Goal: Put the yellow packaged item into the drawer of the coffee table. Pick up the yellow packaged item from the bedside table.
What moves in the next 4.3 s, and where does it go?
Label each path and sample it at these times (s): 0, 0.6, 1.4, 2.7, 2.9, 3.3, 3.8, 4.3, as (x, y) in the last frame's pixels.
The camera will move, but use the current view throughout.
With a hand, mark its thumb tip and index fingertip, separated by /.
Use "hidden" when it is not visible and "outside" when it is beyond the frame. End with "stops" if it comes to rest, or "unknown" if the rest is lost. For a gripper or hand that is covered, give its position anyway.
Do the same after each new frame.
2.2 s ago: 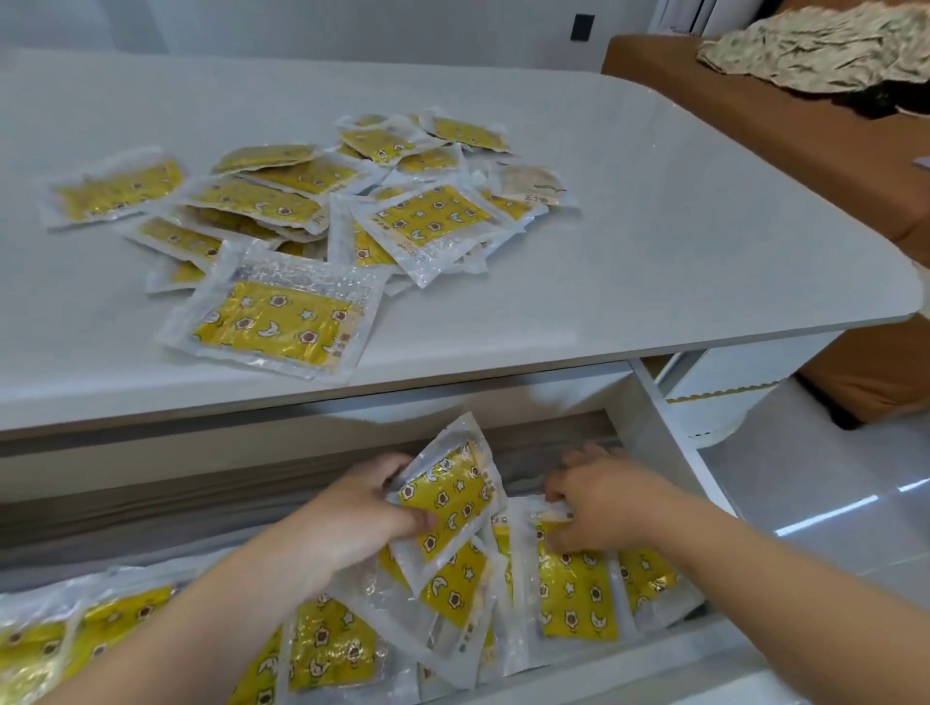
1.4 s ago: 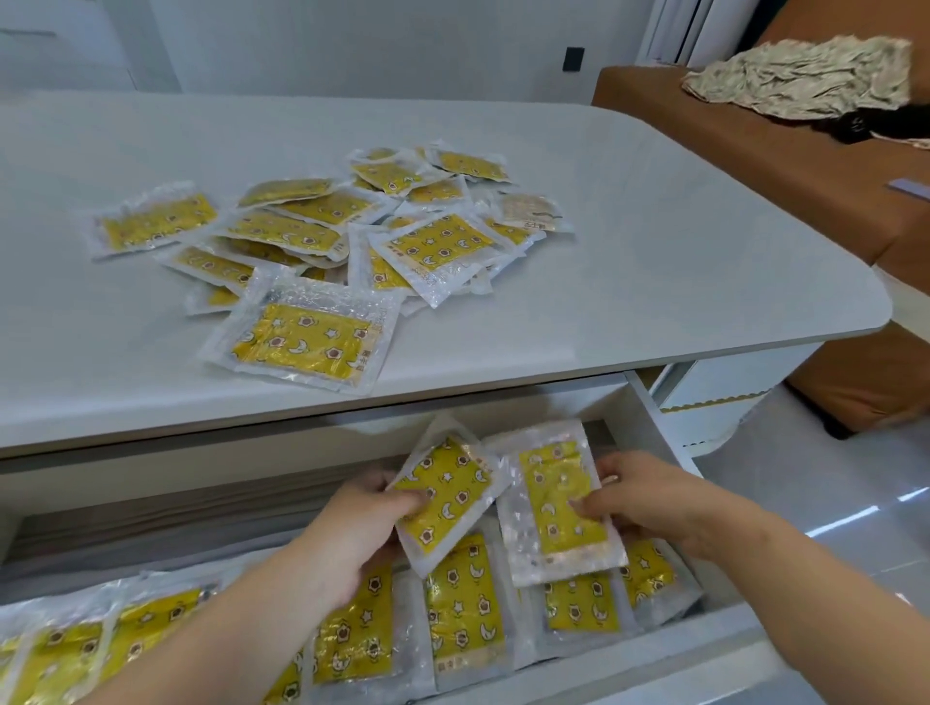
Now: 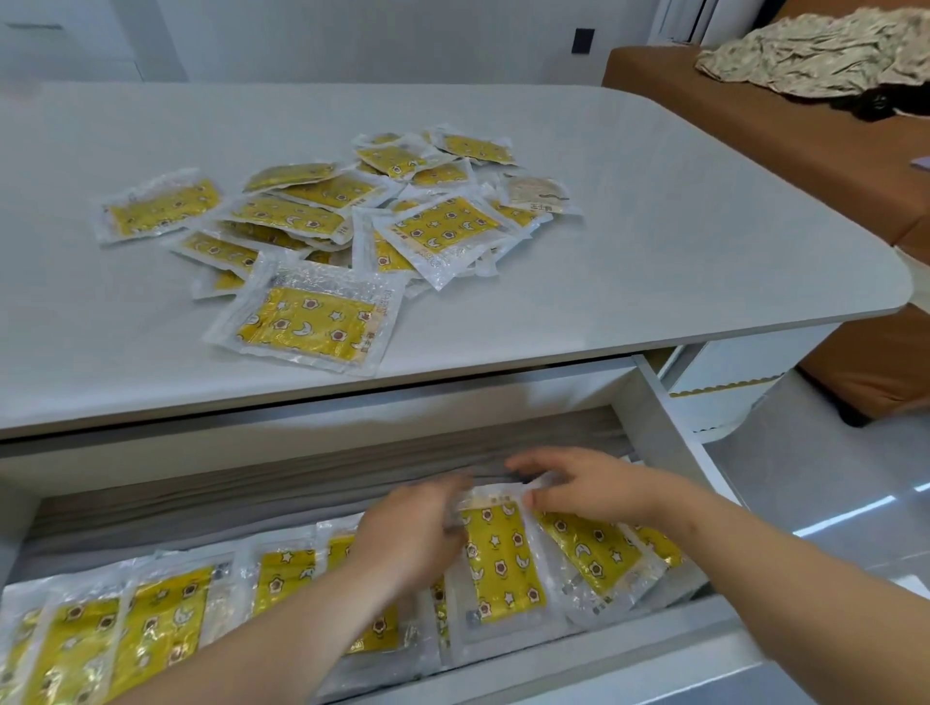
yellow packet with clear edges: (500, 560) (510, 563) (547, 424) hidden hidden hidden hidden hidden
yellow packet with clear edges: (593, 549) (624, 557) (841, 374) hidden hidden hidden hidden hidden
left hand: (471, 514)/(485, 454) (498, 553)/(504, 474) (184, 343)/(269, 149) unknown
right hand: (511, 497)/(492, 460) (548, 538)/(545, 466) (434, 89)/(475, 100) unknown

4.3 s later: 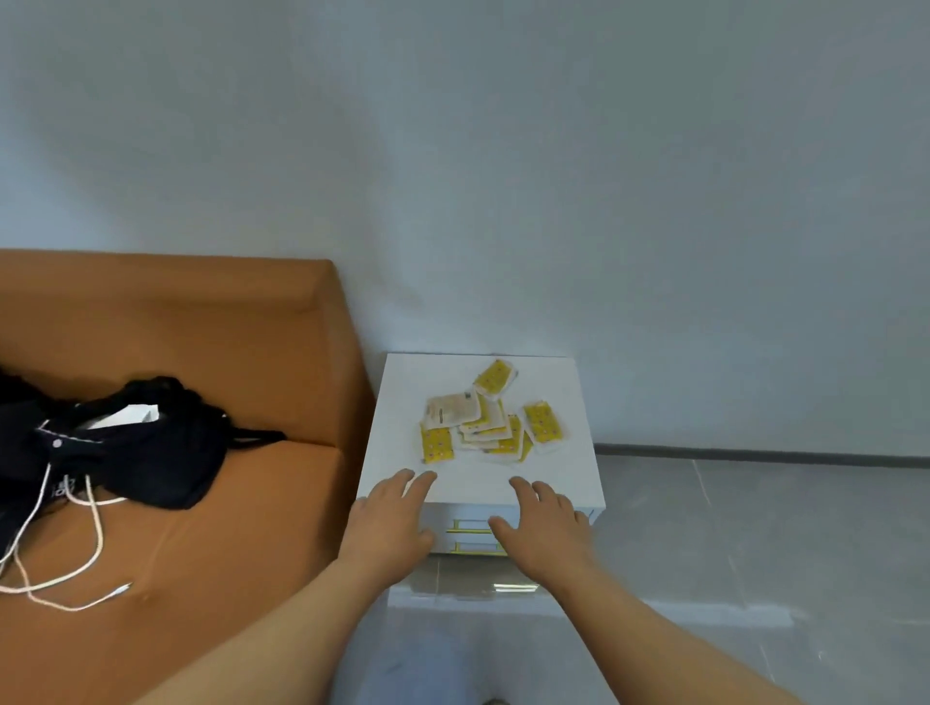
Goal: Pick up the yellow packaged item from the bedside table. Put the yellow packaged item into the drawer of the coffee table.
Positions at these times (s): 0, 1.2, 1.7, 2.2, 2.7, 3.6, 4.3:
small bunch of yellow packets: (450, 411) (451, 402) (435, 442) (438, 432) (443, 390) (494, 387) hidden
small bunch of yellow packets: (542, 422) (537, 412) (542, 418) (516, 424) (529, 388) (572, 427) hidden
left hand: (430, 518)/(434, 460) (436, 402)/(451, 391) (441, 431)/(412, 438) (446, 421)/(429, 421) (453, 373)/(447, 381) (487, 385)/(501, 376) unknown
right hand: (492, 509)/(510, 469) (520, 420)/(550, 413) (524, 420)/(557, 414) (509, 422)/(514, 427) (533, 393)/(534, 397) (569, 418)/(571, 424) unknown

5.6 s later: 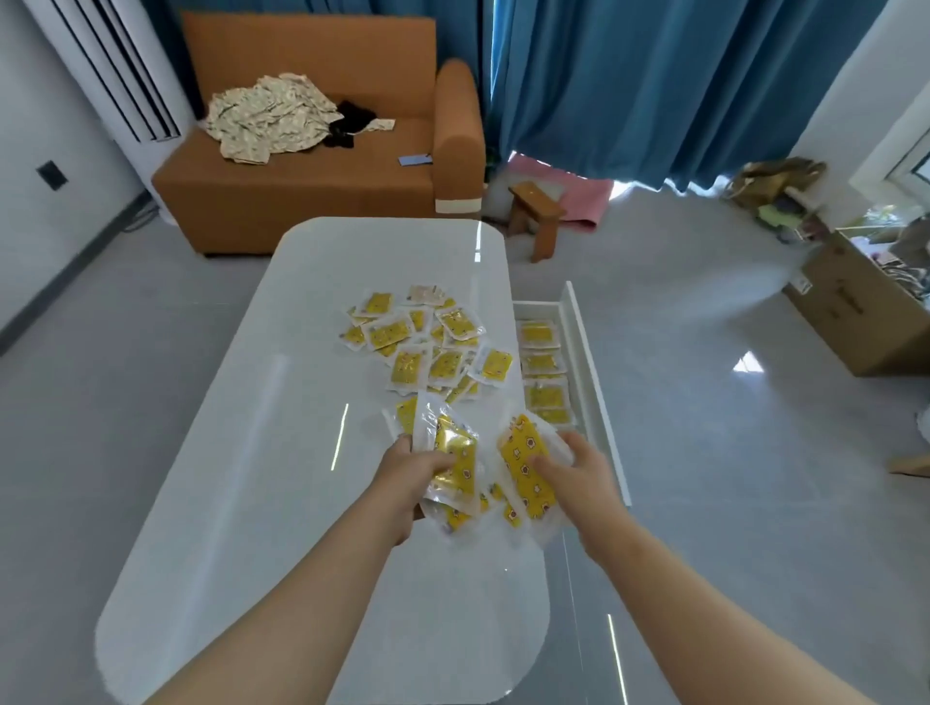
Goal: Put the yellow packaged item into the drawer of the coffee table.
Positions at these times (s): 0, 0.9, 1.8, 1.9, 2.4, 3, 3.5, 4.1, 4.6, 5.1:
small bunch of yellow packets: (452, 465) (605, 318) (580, 372) (573, 392) (549, 431) (547, 456) (552, 442) (548, 397) (549, 385) (558, 383)
small bunch of yellow packets: (529, 468) (635, 305) (576, 339) (568, 352) (547, 409) (549, 421) (553, 408) (542, 369) (548, 367) (551, 366)
left hand: (449, 456)/(443, 441) (603, 309)/(592, 310) (563, 382)/(560, 382) (555, 399)/(549, 403) (541, 437)/(542, 433) (533, 473)/(533, 478) (542, 464)/(537, 458) (544, 417)/(534, 405) (548, 397)/(512, 398) (537, 385)/(514, 389)
right hand: (523, 457)/(525, 436) (635, 291)/(630, 283) (570, 336)/(562, 333) (560, 350)/(553, 347) (537, 411)/(517, 413) (541, 426)/(522, 430) (540, 416)/(539, 406) (530, 368)/(520, 371) (531, 364)/(531, 362) (547, 379)/(509, 378)

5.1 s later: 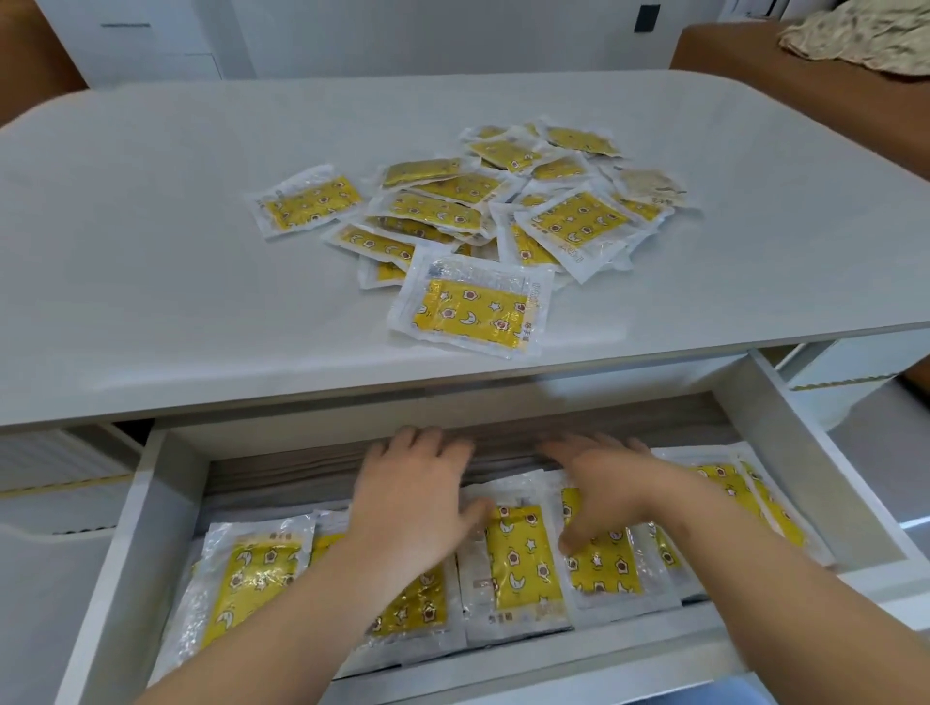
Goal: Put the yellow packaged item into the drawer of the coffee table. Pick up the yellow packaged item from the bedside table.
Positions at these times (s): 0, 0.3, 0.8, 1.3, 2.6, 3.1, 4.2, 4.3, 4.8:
small bunch of yellow packets: (520, 558) (528, 560) (417, 578) (522, 551) (542, 565) (589, 424) hidden hidden hidden
small bunch of yellow packets: (602, 547) (623, 557) (526, 547) (624, 549) (634, 554) (864, 331) hidden hidden hidden
left hand: (500, 490)/(477, 433) (514, 563)/(480, 473) (448, 567)/(435, 475) (521, 529)/(502, 462) (522, 518)/(506, 454) (272, 297)/(317, 153) outside outside outside
right hand: (558, 545)/(530, 436) (584, 564)/(530, 467) (507, 509)/(530, 457) (599, 450)/(619, 446) (547, 492)/(545, 441) outside/(477, 56) outside outside outside

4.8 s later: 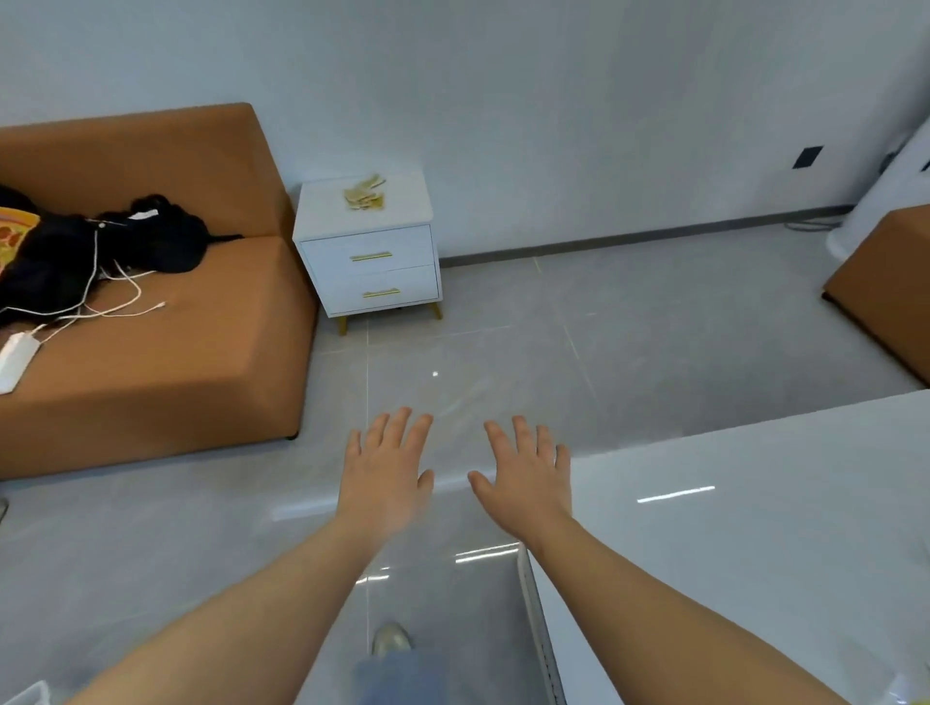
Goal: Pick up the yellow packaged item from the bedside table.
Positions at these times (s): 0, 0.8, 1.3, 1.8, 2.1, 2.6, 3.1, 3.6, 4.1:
stack of yellow packets: (363, 195) (363, 195) (363, 195) (363, 195) (361, 194) (362, 206) (359, 198) (359, 192) (350, 111)
left hand: (430, 455)/(423, 397) (358, 198)/(355, 182) (346, 157)/(343, 151) (342, 170)/(333, 183) (361, 180)/(343, 198) (358, 197)/(343, 205) (347, 198)/(341, 195) (352, 188)/(350, 189) (340, 110)/(339, 104)
right hand: (469, 460)/(488, 409) (377, 195)/(389, 182) (371, 149)/(378, 147) (369, 166)/(381, 176) (374, 165)/(390, 182) (371, 182)/(388, 191) (373, 190)/(376, 186) (372, 183)/(374, 179) (369, 103)/(367, 102)

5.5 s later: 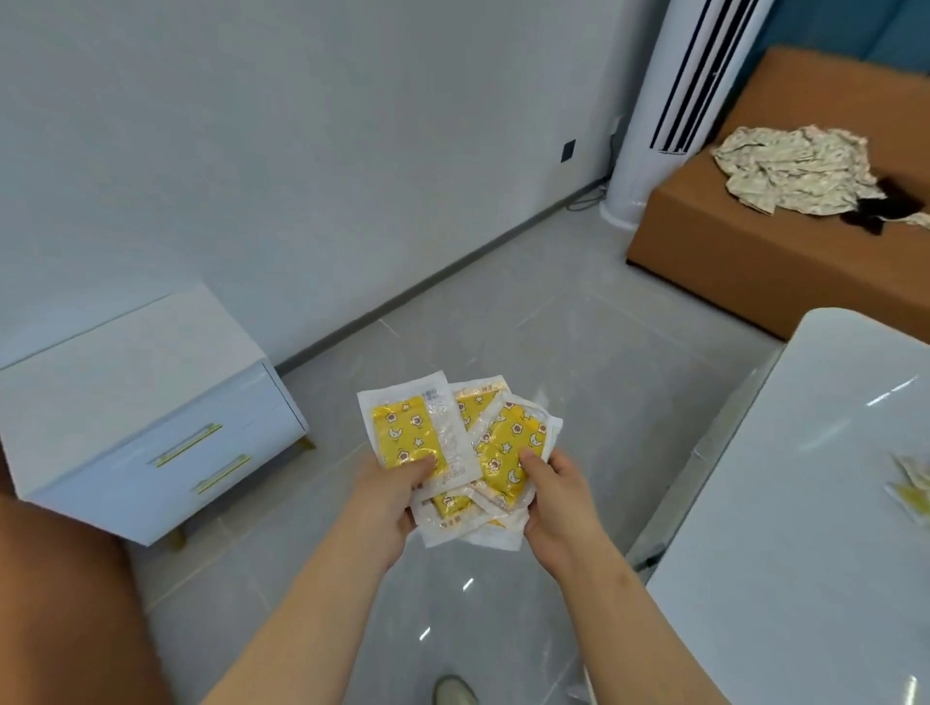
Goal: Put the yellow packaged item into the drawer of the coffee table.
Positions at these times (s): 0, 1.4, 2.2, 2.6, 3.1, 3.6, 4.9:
stack of yellow packets: (461, 448) outside outside outside outside outside outside
left hand: (440, 465)/(436, 446) outside outside outside outside outside outside
right hand: (518, 458)/(506, 447) outside outside outside outside outside outside

